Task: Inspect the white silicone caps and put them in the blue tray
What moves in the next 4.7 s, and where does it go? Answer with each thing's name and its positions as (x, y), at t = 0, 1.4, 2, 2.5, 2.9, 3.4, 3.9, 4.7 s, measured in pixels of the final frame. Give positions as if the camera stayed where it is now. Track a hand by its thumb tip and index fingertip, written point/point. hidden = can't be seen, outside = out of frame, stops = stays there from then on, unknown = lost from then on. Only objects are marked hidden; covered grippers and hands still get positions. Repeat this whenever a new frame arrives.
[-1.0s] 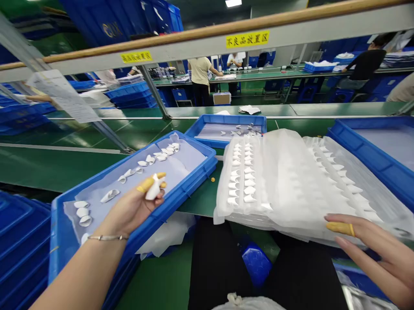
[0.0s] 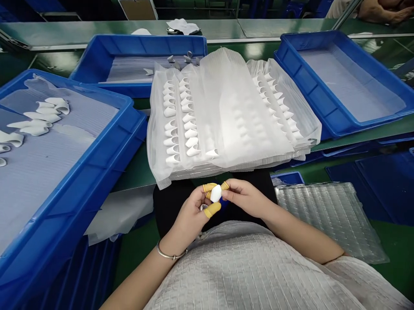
white silicone cap: (216, 194) (220, 191) (219, 191) (221, 193) (219, 198) (165, 151) (190, 195) (207, 197)
white silicone cap: hidden (205, 204) (207, 206) (209, 207) (205, 207) (192, 208) (178, 209) (195, 211)
left hand: (220, 204)/(217, 188) (217, 198)/(215, 195) (217, 199)/(212, 199) (222, 202)/(218, 198) (219, 206)/(217, 199) (191, 195)/(195, 189) (190, 203)/(191, 193) (207, 206)/(203, 199)
right hand: (220, 193)/(223, 199) (221, 200)/(217, 185) (225, 180)/(227, 191) (215, 200)/(228, 197) (218, 187)/(226, 198) (159, 137)/(180, 150) (184, 188)/(197, 194) (202, 197)/(214, 196)

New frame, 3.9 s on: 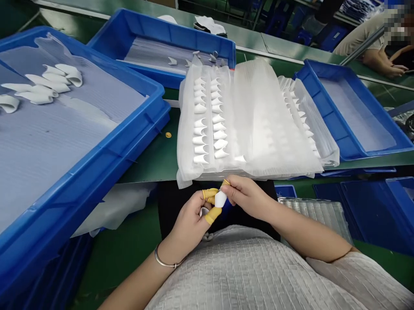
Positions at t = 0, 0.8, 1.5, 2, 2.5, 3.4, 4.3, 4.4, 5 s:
white silicone cap: (220, 199) (235, 202) (234, 202) (248, 196) (223, 48) hidden hidden hidden hidden
white silicone cap: (204, 212) (220, 215) (220, 215) (212, 209) (205, 205) (240, 202) stops
left hand: (218, 207)/(217, 196) (234, 212)/(228, 204) (232, 212)/(226, 208) (230, 206)/(225, 196) (212, 201)/(210, 195) (230, 192)/(230, 187) (247, 214)/(239, 207) (246, 214)/(239, 206) (243, 212)/(233, 209)
right hand: (218, 191)/(228, 199) (236, 203)/(242, 203) (236, 199)/(240, 206) (250, 192)/(257, 199) (235, 35)/(234, 39) (247, 202)/(246, 209) (255, 184)/(253, 197) (254, 186)/(250, 196) (242, 205)/(246, 205)

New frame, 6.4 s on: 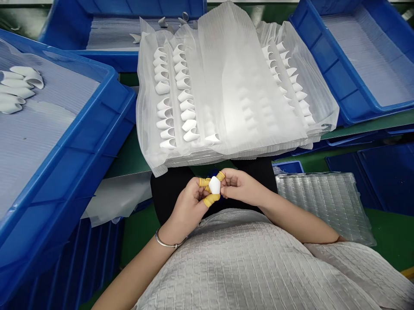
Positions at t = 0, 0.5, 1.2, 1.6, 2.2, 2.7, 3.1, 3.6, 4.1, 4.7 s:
white silicone cap: (215, 185) (215, 186) (216, 185) (216, 185) (216, 185) (222, 190) (222, 188) (218, 184) (222, 186) (218, 184)
left hand: (218, 193)/(209, 190) (221, 197)/(209, 189) (218, 195)/(209, 193) (218, 196)/(210, 192) (220, 196)/(212, 191) (224, 199)/(221, 192) (223, 198)/(220, 189) (218, 192)/(213, 187) (219, 192)/(214, 195) (218, 192)/(213, 186)
right hand: (218, 193)/(219, 188) (221, 193)/(220, 189) (219, 196)/(219, 189) (219, 195)/(219, 188) (220, 192)/(220, 186) (221, 165)/(225, 176) (221, 185)/(222, 185) (224, 188)/(218, 177) (221, 170)/(223, 185) (225, 188)/(219, 178)

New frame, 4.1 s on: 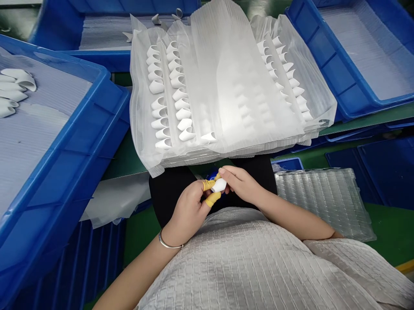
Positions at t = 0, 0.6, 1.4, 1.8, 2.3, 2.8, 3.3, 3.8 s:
left hand: (217, 192)/(212, 194) (215, 191)/(211, 186) (216, 191)/(210, 194) (215, 190)/(208, 187) (215, 191)/(209, 190) (215, 192)/(209, 195) (215, 193)/(208, 191) (211, 199)/(212, 204)
right hand: (218, 169)/(220, 184) (222, 187)/(216, 177) (221, 165)/(222, 182) (218, 188)/(214, 179) (217, 184)/(218, 186) (219, 181)/(222, 190) (221, 193)/(217, 184) (222, 187)/(226, 191)

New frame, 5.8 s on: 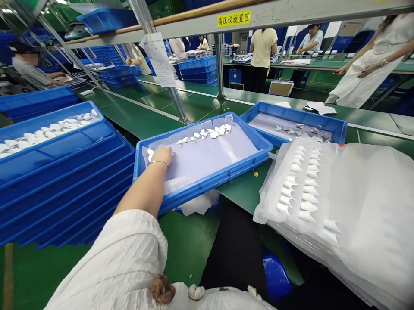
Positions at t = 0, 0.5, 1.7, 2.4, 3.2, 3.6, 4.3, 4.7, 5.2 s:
white silicone cap: (198, 174) (245, 208) (318, 293) (314, 284) (317, 290) (315, 284) (314, 286) (316, 287) (313, 284)
white silicone cap: (191, 179) (234, 219) (294, 286) (290, 279) hidden hidden hidden hidden hidden
left hand: (178, 149)/(174, 148) (245, 197)/(247, 201) (321, 306)/(319, 296) (315, 294)/(312, 277) (318, 298)/(307, 292) (311, 291)/(299, 288) (312, 290)/(302, 289) (314, 293)/(306, 286) (310, 290)/(301, 288)

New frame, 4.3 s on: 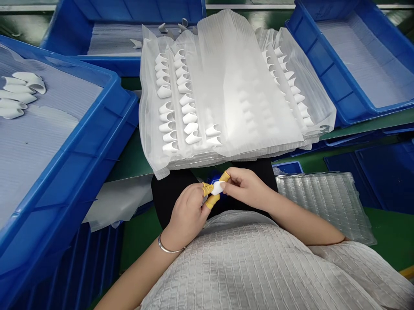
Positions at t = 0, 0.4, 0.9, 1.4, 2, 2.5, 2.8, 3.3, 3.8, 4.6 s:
left hand: (213, 194)/(208, 200) (214, 195)/(210, 196) (214, 195)/(208, 199) (214, 196)/(207, 199) (215, 195)/(209, 196) (216, 195)/(209, 193) (219, 196)/(213, 186) (220, 197)/(215, 194) (220, 198)/(216, 193) (223, 201)/(213, 197)
right hand: (222, 186)/(224, 189) (226, 180)/(226, 185) (222, 188)/(225, 189) (222, 188)/(224, 190) (226, 178)/(226, 182) (219, 188)/(219, 186) (220, 185)/(218, 183) (219, 174)/(227, 188) stops

